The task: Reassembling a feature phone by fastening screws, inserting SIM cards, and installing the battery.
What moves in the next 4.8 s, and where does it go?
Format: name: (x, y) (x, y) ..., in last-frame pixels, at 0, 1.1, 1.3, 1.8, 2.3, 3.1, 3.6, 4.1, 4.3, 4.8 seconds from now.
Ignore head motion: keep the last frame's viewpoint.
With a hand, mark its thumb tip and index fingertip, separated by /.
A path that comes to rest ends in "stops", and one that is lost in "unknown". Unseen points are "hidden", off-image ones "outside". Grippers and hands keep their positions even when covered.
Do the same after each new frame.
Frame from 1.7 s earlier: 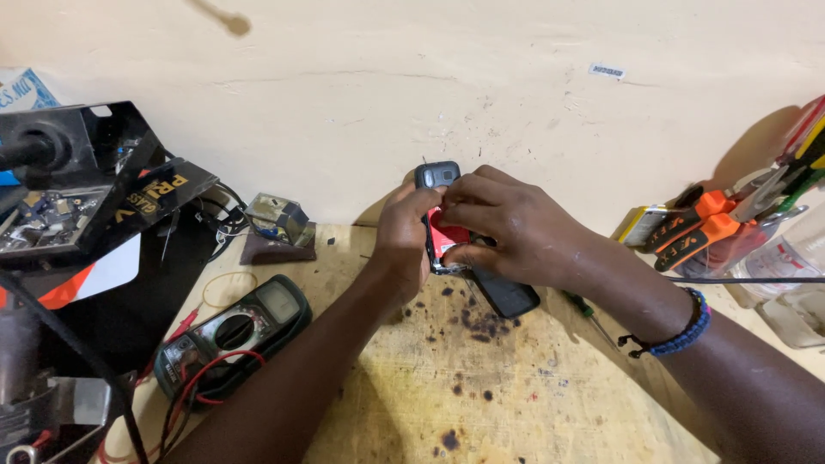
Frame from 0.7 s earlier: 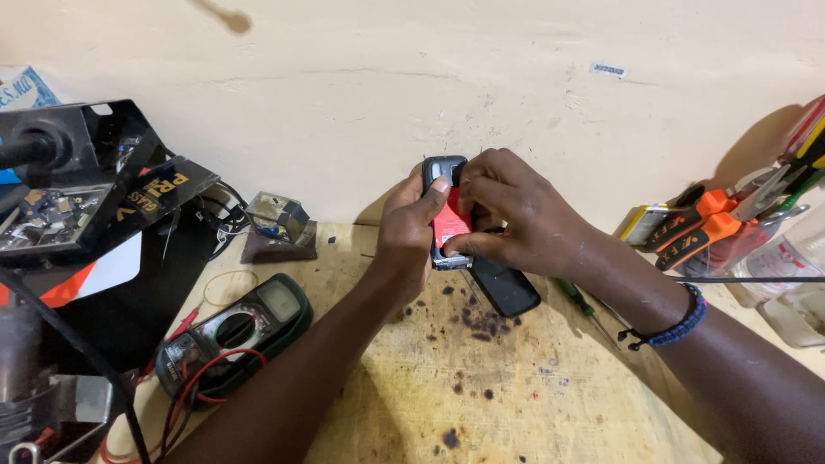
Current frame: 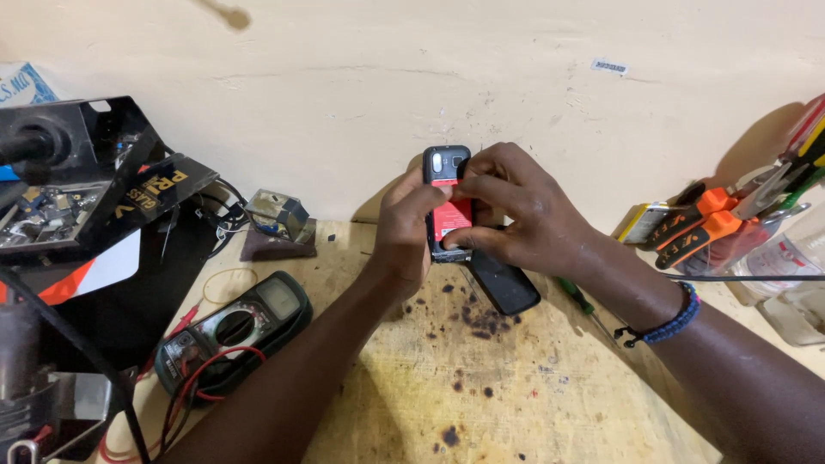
black feature phone: (449, 205) (406, 172) (362, 157) (367, 156) (451, 231) (425, 201) (446, 199) (460, 209) (464, 208) (473, 203)
red phone battery: (450, 214) hidden hidden hidden (455, 230) hidden hidden hidden hidden hidden
black phone back cover: (503, 282) (488, 246) (471, 186) (454, 244) (472, 171) hidden hidden hidden hidden hidden
left hand: (451, 185)/(460, 168) (432, 162)/(428, 154) (390, 145)/(386, 136) (395, 147)/(391, 135) (438, 165)/(485, 171) (445, 217)/(444, 179) (449, 170)/(432, 140) (468, 181)/(447, 150) (453, 168)/(462, 186) (448, 176)/(463, 204)
right hand: (446, 237)/(454, 193) (492, 235)/(508, 234) (484, 197)/(481, 183) (461, 245)/(461, 232) (498, 181)/(501, 166) (458, 224)/(451, 229) (471, 231)/(455, 202) (479, 227)/(458, 209) (481, 227)/(458, 210) (492, 224)/(472, 203)

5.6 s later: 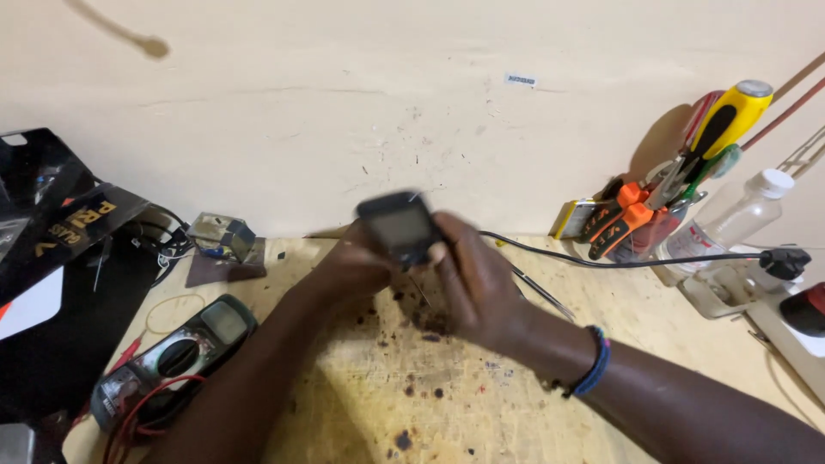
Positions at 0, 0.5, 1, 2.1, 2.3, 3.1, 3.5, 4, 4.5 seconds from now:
black feature phone: (402, 235) (420, 217) (439, 194) (428, 204) (426, 205) (409, 219) (392, 215) stops
green screwdriver: hidden hidden (446, 269) (402, 353) (401, 352) (429, 369) stops
thin metal tweezers: (541, 293) (541, 293) (541, 293) (541, 293) (541, 293) hidden hidden (666, 181) (665, 197)
left hand: (435, 256)/(424, 252) (481, 278)/(497, 249) (422, 251)/(424, 256) (415, 301)/(428, 295) (418, 302)/(428, 294) (547, 271)/(547, 268) (588, 227)/(586, 224) (670, 179)/(677, 188) (677, 155)/(675, 159)
right hand: (416, 256)/(411, 218) (445, 239)/(439, 203) (465, 213)/(447, 188) (448, 221)/(427, 198) (446, 220)/(428, 198) (422, 240)/(408, 219) (416, 233)/(417, 208) (420, 242)/(417, 217) (413, 236)/(408, 214)

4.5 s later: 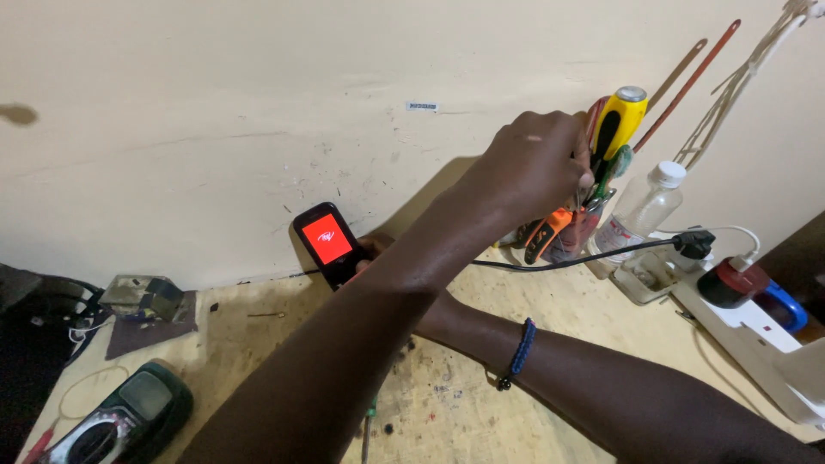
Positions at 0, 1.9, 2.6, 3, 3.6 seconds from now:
black feature phone: (333, 249) (343, 221) (357, 251) (355, 252) (338, 226)
green screwdriver: (370, 414) (505, 160) (620, 134) (612, 153) (594, 190)
left hand: (579, 168)/(579, 171) (501, 217)/(486, 205) (627, 162)/(629, 105) (606, 182)/(623, 164) (446, 196)/(447, 166)
right hand: (354, 266)/(349, 243) (363, 269)/(366, 249) (362, 269)/(361, 250) stops

